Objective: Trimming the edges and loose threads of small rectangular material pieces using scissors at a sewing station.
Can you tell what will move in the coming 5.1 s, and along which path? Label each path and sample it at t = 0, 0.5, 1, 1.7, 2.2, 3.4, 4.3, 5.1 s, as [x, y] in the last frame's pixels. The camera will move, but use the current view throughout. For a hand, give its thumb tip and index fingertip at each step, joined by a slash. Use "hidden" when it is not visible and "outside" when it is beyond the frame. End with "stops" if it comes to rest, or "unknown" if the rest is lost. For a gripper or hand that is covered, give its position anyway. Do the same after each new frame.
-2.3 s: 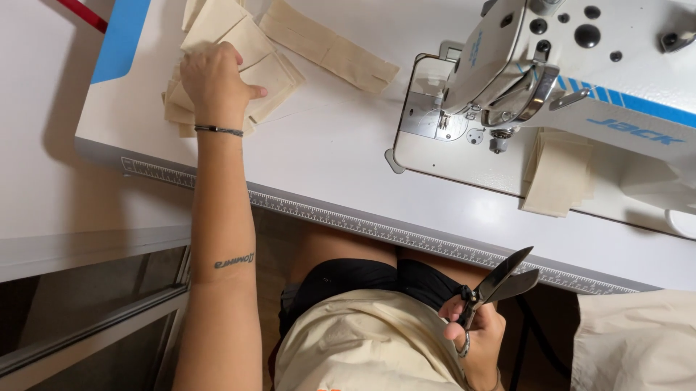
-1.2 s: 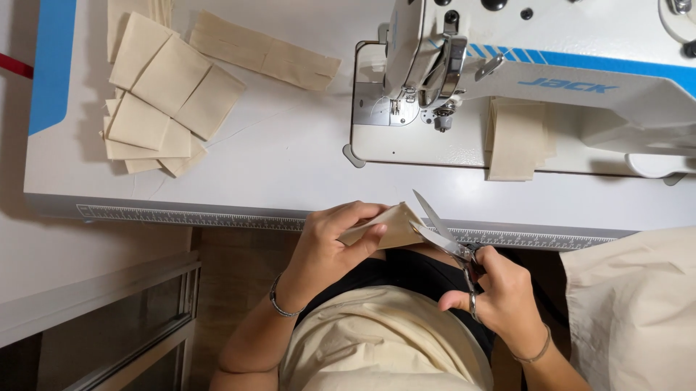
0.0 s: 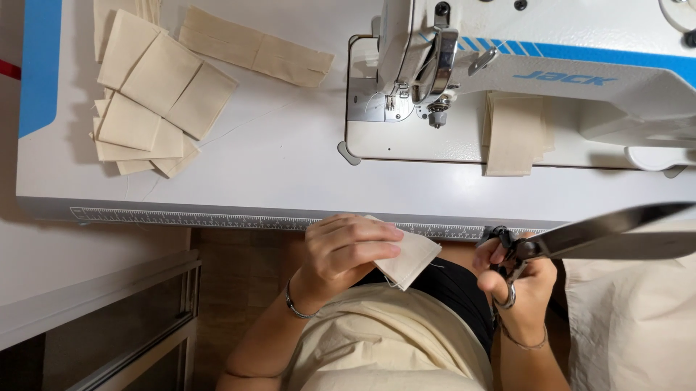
large metal scissors: [538, 247] [468, 265] [463, 258] [521, 229] [494, 233] [444, 285] [440, 267] [511, 237]
folded beige fabric piece: [400, 254] [401, 255] [392, 251] [407, 266] [402, 266] [355, 199] [361, 199] [427, 244]
left hand: [390, 246]/[398, 249] [406, 257]/[404, 244] [403, 243]/[400, 232] [423, 258]/[413, 248] [421, 269]/[415, 225] [389, 227]/[398, 205] [389, 226]/[364, 254] [404, 227]/[402, 231]
right hand: [486, 283]/[500, 266] [452, 316]/[493, 280] [449, 298]/[503, 286] [446, 259]/[480, 258] [432, 266]/[462, 260] [461, 351]/[447, 321] [437, 326]/[458, 310] [448, 260]/[472, 264]

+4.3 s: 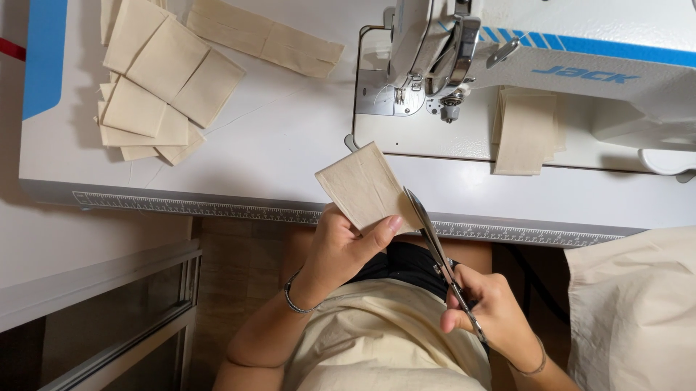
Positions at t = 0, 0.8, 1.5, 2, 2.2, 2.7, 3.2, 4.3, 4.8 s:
large metal scissors: [444, 264] [517, 236] [439, 254] [459, 246] [462, 243] [460, 238] [522, 238] [614, 276] [586, 268]
folded beige fabric piece: [368, 192] [432, 241] [408, 254] [419, 252] [420, 249] [419, 247] [438, 234] [510, 130] [540, 125]
stack of beige fabric pieces: [526, 131] [526, 131] [526, 131] [526, 131] [526, 131] [526, 131] [526, 131] [526, 131] [572, 131]
left hand: [395, 220]/[369, 248] [411, 222]/[408, 226] [410, 223]/[408, 226] [409, 226]/[417, 223] [409, 227]/[407, 233] [409, 222]/[404, 228] [439, 250]/[419, 200] [502, 150]/[488, 101] [572, 159]/[573, 98]
right hand: [439, 323]/[461, 308] [453, 258]/[477, 262] [433, 314]/[446, 289] [426, 284]/[483, 275] [426, 281]/[485, 277] [434, 281]/[486, 277] [459, 256]/[480, 268] [554, 264]/[552, 274] [533, 266]/[535, 273]

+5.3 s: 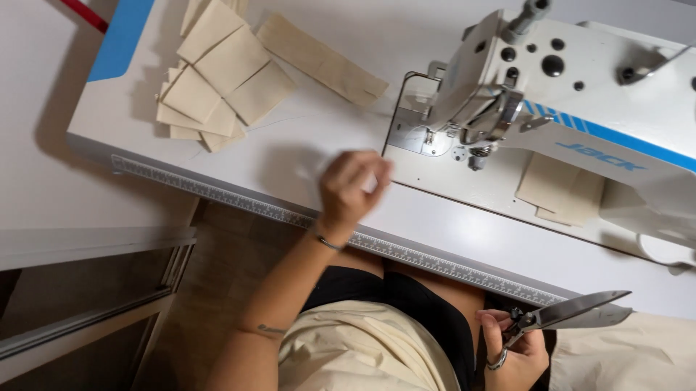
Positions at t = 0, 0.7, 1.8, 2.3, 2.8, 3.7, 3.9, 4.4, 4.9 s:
large metal scissors: [535, 319] [466, 302] [434, 291] [436, 279] [511, 280] [549, 315] [528, 298] [514, 277] [463, 282]
folded beige fabric piece: [233, 61] [263, 63] [410, 271] [412, 269] [418, 287] [418, 250] [421, 250] [435, 251] [410, 221]
left hand: [388, 164]/[383, 166] [292, 111]/[271, 84] [413, 245]/[421, 247] [416, 244]/[420, 253] [433, 308]/[455, 233] [448, 282]/[458, 270] [445, 290]/[440, 304] [442, 303]/[423, 313] [437, 269]/[451, 255]
right hand: [490, 311]/[496, 331] [428, 309]/[443, 318] [424, 341]/[422, 320] [410, 329]/[426, 323] [448, 286]/[474, 298] [463, 290]/[489, 307] [449, 296]/[482, 306] [444, 304]/[466, 309] [433, 335]/[462, 313]

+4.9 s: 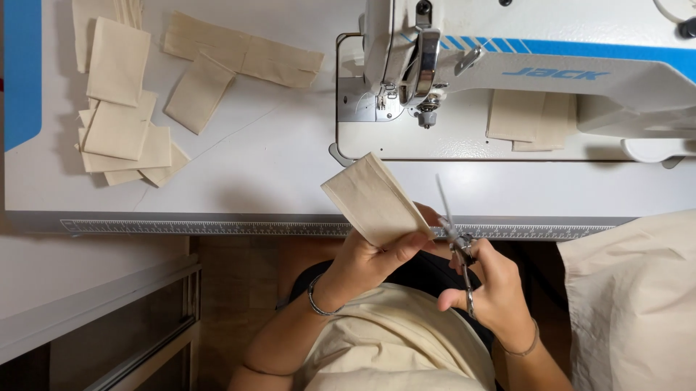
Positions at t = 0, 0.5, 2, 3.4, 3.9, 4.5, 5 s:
large metal scissors: [458, 241] [463, 249] [490, 262] [435, 261] [424, 248] [427, 243] [474, 248]
folded beige fabric piece: [375, 202] [374, 201] [444, 172] [466, 117] stops
folded beige fabric piece: [199, 93] [199, 93] [199, 93] [262, 121] [392, 240] [391, 238] [416, 266]
left hand: [421, 242]/[433, 221] [424, 234]/[438, 217] [465, 191]/[446, 232] [254, 106]/[246, 111] [387, 227]/[387, 220] [386, 224]/[396, 206] [424, 271]/[416, 263]
right hand: [440, 304]/[466, 271] [447, 306]/[499, 282] [468, 314]/[479, 284] [424, 314]/[431, 291] [414, 310]/[408, 284] [411, 299]/[415, 285] [438, 261]/[455, 260]

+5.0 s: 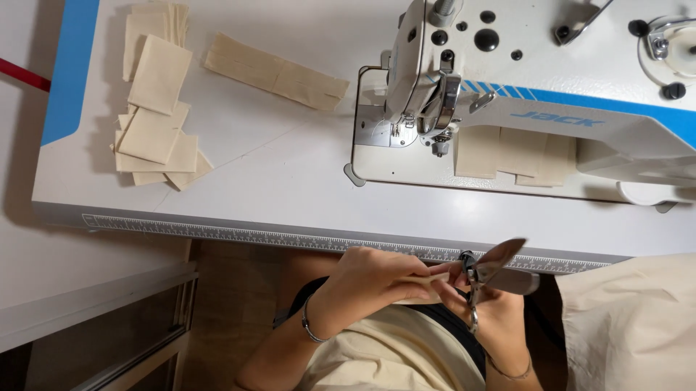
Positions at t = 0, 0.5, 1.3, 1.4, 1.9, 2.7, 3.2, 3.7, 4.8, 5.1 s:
large metal scissors: [477, 276] [540, 270] [439, 281] [439, 280] [440, 272] [490, 301] [488, 299] [444, 294] [494, 263] [449, 275]
folded beige fabric piece: [422, 288] [409, 247] [374, 204] [372, 202] [372, 200] [459, 199] [466, 156] stops
folded beige fabric piece: [160, 75] [160, 75] [160, 75] [160, 75] [160, 75] [160, 75] [160, 75] [169, 69] [394, 233] [368, 247]
left hand: [430, 293]/[423, 284] [449, 287]/[454, 234] [398, 233]/[414, 247] [395, 231]/[415, 242] [396, 228]/[398, 251] [461, 231]/[456, 216] [353, 166]/[350, 165] [167, 89]/[143, 79] [412, 265]/[401, 235] [401, 268]/[402, 253]
right hand: [442, 285]/[459, 285] [453, 260]/[475, 272] [434, 336]/[443, 318] [433, 334]/[443, 317] [436, 326]/[450, 320] [477, 345]/[472, 324] [474, 335]/[471, 325] [435, 345]/[435, 325] [431, 273]/[456, 277] [422, 331]/[463, 290]

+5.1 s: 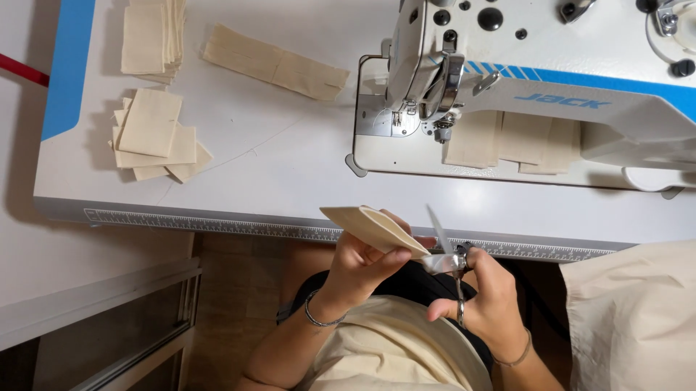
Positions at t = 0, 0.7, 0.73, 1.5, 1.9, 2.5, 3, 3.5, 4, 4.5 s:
large metal scissors: [455, 261] [460, 258] [461, 257] [479, 244] [455, 266] [445, 259] [503, 274] [507, 275] [483, 271] [434, 268]
folded beige fabric piece: [375, 230] [374, 215] [375, 214] [433, 266] [416, 268] [418, 261] [434, 172] [478, 133] stops
folded beige fabric piece: [150, 123] [150, 123] [150, 123] [150, 123] [150, 123] [150, 123] [150, 123] [150, 123] [150, 123] [195, 111]
left hand: [408, 252]/[409, 238] [412, 241]/[376, 259] [412, 241]/[388, 251] [429, 247]/[424, 208] [424, 237]/[423, 234] [418, 226]/[414, 228] [435, 171]/[440, 167] [496, 174]/[476, 155] [195, 122]/[169, 110] [217, 130]/[173, 109]
right hand: [429, 317]/[470, 275] [433, 297]/[487, 287] [433, 296]/[488, 288] [444, 268]/[469, 271] [455, 318]/[454, 287] [435, 314]/[452, 298] [484, 314]/[482, 299] [488, 315]/[483, 301] [462, 302]/[467, 297] [417, 297]/[423, 295]

